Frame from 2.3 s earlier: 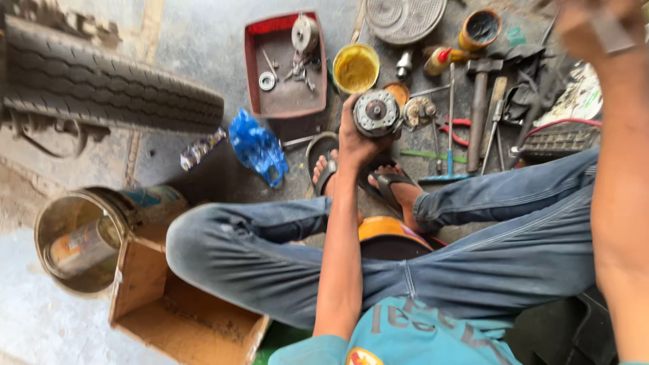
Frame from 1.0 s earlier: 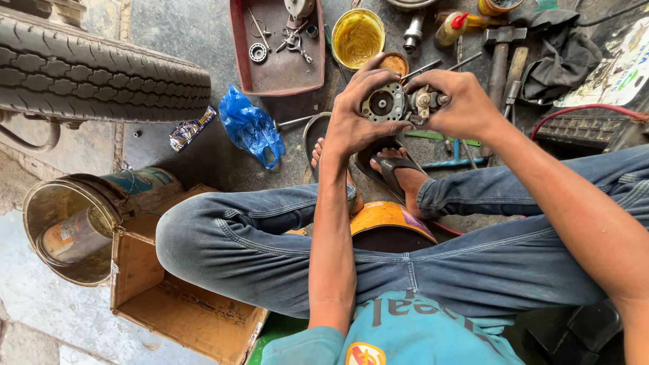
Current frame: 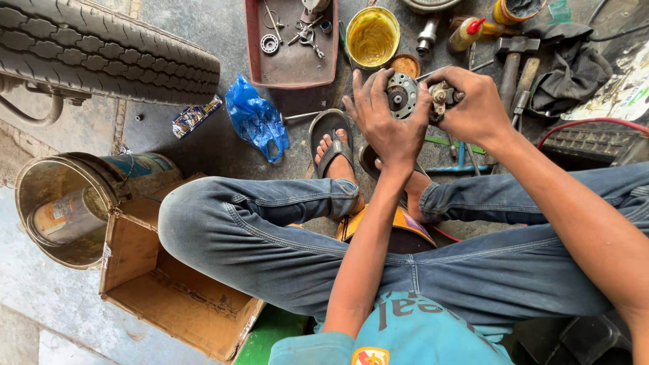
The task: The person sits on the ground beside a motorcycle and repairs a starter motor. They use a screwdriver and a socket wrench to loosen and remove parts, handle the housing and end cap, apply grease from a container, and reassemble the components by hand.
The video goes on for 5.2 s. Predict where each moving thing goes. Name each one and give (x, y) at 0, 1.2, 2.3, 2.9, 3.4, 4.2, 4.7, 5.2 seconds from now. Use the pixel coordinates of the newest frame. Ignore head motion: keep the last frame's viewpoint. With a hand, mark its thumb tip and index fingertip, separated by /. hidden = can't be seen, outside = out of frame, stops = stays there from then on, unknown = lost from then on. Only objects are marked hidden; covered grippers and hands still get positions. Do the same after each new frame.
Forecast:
starter motor body with solenoid: (411, 98) (399, 101) (408, 103) (407, 104) (398, 103) (394, 104) (392, 105) (403, 107)
left hand: (422, 88)/(388, 71) (396, 135)/(404, 67) (415, 136)/(404, 66) (426, 137)/(389, 66) (419, 124)/(401, 76) (397, 127)/(408, 74) (393, 133)/(410, 77) (390, 141)/(401, 65)
right hand: (427, 101)/(429, 79) (425, 93)/(422, 84) (438, 135)/(423, 79) (423, 113)/(424, 85) (404, 109)/(416, 103) (403, 110)/(409, 99) (396, 108)/(401, 99) (450, 119)/(457, 56)

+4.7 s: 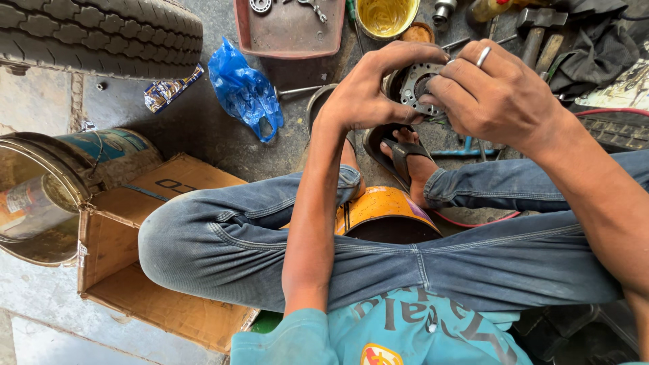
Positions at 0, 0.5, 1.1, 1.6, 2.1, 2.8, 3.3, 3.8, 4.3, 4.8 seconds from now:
starter motor body with solenoid: (419, 87) (430, 90) (437, 84) (429, 83) (429, 84) (431, 80) (436, 79) stops
round metal end cap: hidden hidden hidden hidden hidden hidden outside outside outside (308, 121)
left hand: (413, 119)/(440, 54) (408, 126)/(432, 39) (432, 124)/(425, 31) (426, 118)/(429, 41) (427, 120)/(429, 42) (438, 114)/(436, 44) (330, 10)/(314, 2) outside outside (247, 106)/(309, 69)
right hand: (425, 93)/(435, 83) (483, 106)/(498, 31) (485, 98)/(469, 63) (454, 78)/(460, 70) (457, 73)/(459, 61) (444, 108)/(456, 70) (541, 75)/(571, 23) (542, 111)/(516, 77) (524, 112)/(511, 79) (500, 120)/(486, 80)

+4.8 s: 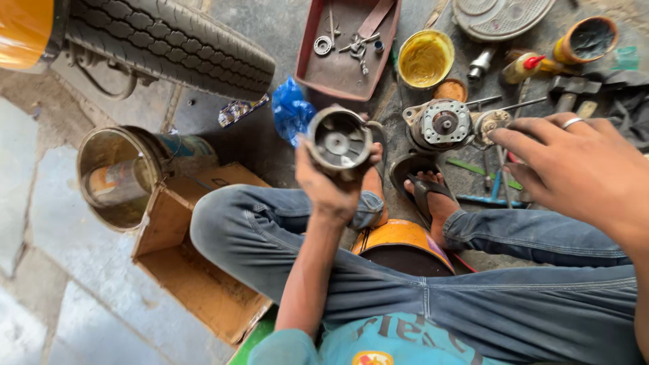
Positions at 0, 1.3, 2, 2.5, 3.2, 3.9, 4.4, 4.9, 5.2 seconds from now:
round metal end cap: (340, 141) (342, 132) (362, 136) (357, 140) (417, 145) (410, 139) (409, 139) (410, 148) (412, 147)
left hand: (296, 126)/(348, 104) (310, 140)/(340, 127) (332, 143)/(355, 136) (325, 147)/(344, 129) (368, 138)/(410, 122) (365, 133)/(414, 124) (365, 132)/(417, 125) (367, 131)/(416, 127) (366, 131)/(410, 126)
right hand: (510, 166)/(499, 130) (458, 105)/(449, 79) (465, 102)/(439, 87) (473, 84)/(446, 72) (450, 187)/(416, 153) (413, 200)/(421, 146) (405, 206)/(424, 146) (404, 210)/(415, 159) (412, 217)/(423, 154)

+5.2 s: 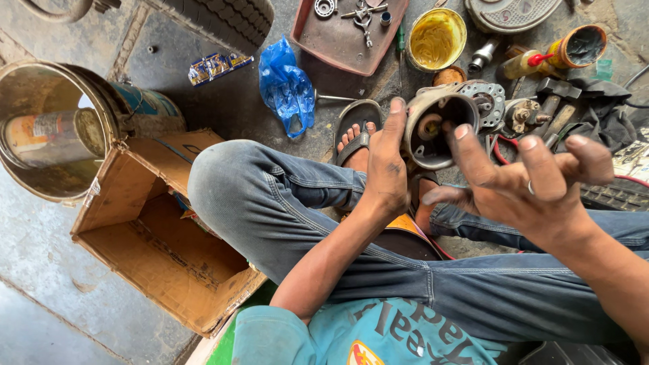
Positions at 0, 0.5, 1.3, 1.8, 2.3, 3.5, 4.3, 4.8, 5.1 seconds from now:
round metal end cap: (441, 128) (438, 122) (434, 118) (433, 120) (435, 121) (458, 116) (484, 163) (513, 139) (473, 127)
left hand: (388, 105)/(433, 105) (385, 104)/(425, 100) (383, 107)/(422, 105) (385, 107)/(427, 104) (387, 109)/(430, 103) (449, 151)/(420, 86) (466, 223)/(472, 135) (472, 181)/(473, 122) (473, 172)/(446, 80)
right hand: (433, 202)/(460, 136) (444, 190)/(452, 125) (480, 170)/(436, 133) (455, 184)/(436, 125) (423, 186)/(440, 131) outside/(586, 133) (496, 204)/(578, 119) (515, 181)/(612, 95) (528, 167)/(597, 101)

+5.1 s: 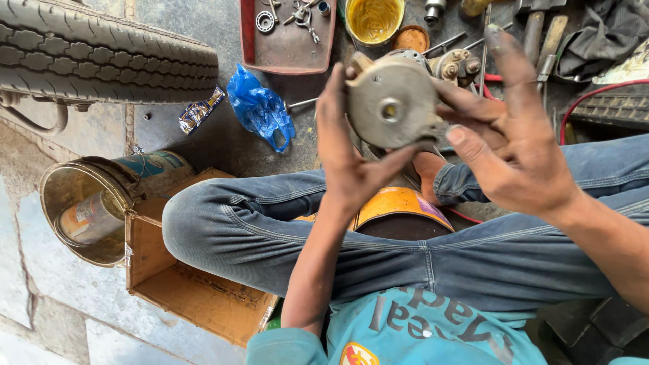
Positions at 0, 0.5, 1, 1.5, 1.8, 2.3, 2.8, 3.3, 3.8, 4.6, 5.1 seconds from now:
starter motor body with solenoid: (434, 65) (437, 73) (437, 71) (438, 72) (438, 73) (440, 73) (439, 76) stops
round metal end cap: (392, 103) (391, 87) (396, 79) (399, 80) (399, 80) (401, 80) (401, 80) (401, 81) (401, 80) (404, 85) (407, 84)
left hand: (421, 143)/(342, 70) (393, 134)/(369, 38) (393, 127)/(390, 24) (397, 129)/(391, 28) (396, 129)/(390, 31) (395, 128)/(395, 27) (391, 122)/(394, 26) (389, 124)/(394, 30) (395, 124)/(396, 26) (398, 127)/(393, 33) (401, 133)/(413, 30)
right hand: (463, 125)/(507, 31) (543, 59)/(564, 8) (549, 52)/(567, 25) (564, 51)/(565, 35) (496, 83)/(526, 26) (471, 104)/(499, 35) (440, 104)/(523, 35) (436, 100)/(485, 71) (433, 101)/(482, 92) (440, 106)/(484, 93) (439, 107)/(483, 102)

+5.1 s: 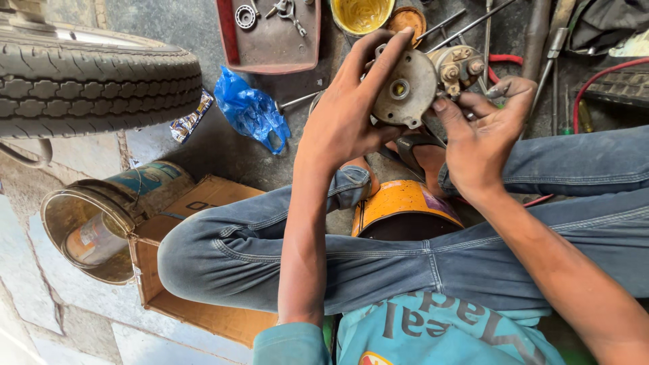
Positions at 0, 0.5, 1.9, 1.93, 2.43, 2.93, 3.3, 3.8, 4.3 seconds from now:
starter motor body with solenoid: (443, 73) (446, 73) (444, 72) (445, 72) (443, 69) (440, 72) (447, 68) (454, 54) (459, 57)
round metal end cap: (403, 87) (405, 83) (402, 82) (402, 81) (397, 80) (397, 87) (403, 81) (410, 64) (421, 65)
steel T-handle socket wrench: (469, 30) (469, 30) (469, 30) (469, 30) (469, 30) (471, 37) (489, 38) (495, 73) (507, 142)
left hand: (400, 137)/(406, 29) (402, 131)/(409, 29) (394, 127)/(409, 27) (394, 128)/(409, 27) (404, 122)/(382, 22) (409, 131)/(384, 43) (414, 126)/(391, 38) (419, 105)/(398, 22) (423, 108)/(402, 25)
right hand: (440, 102)/(488, 92) (437, 110)/(451, 107) (423, 94)/(483, 53) (423, 94)/(482, 53) (548, 22)/(552, 14) (462, 62)/(483, 38) (497, 63)/(527, 21) outside (556, 214)/(549, 211)

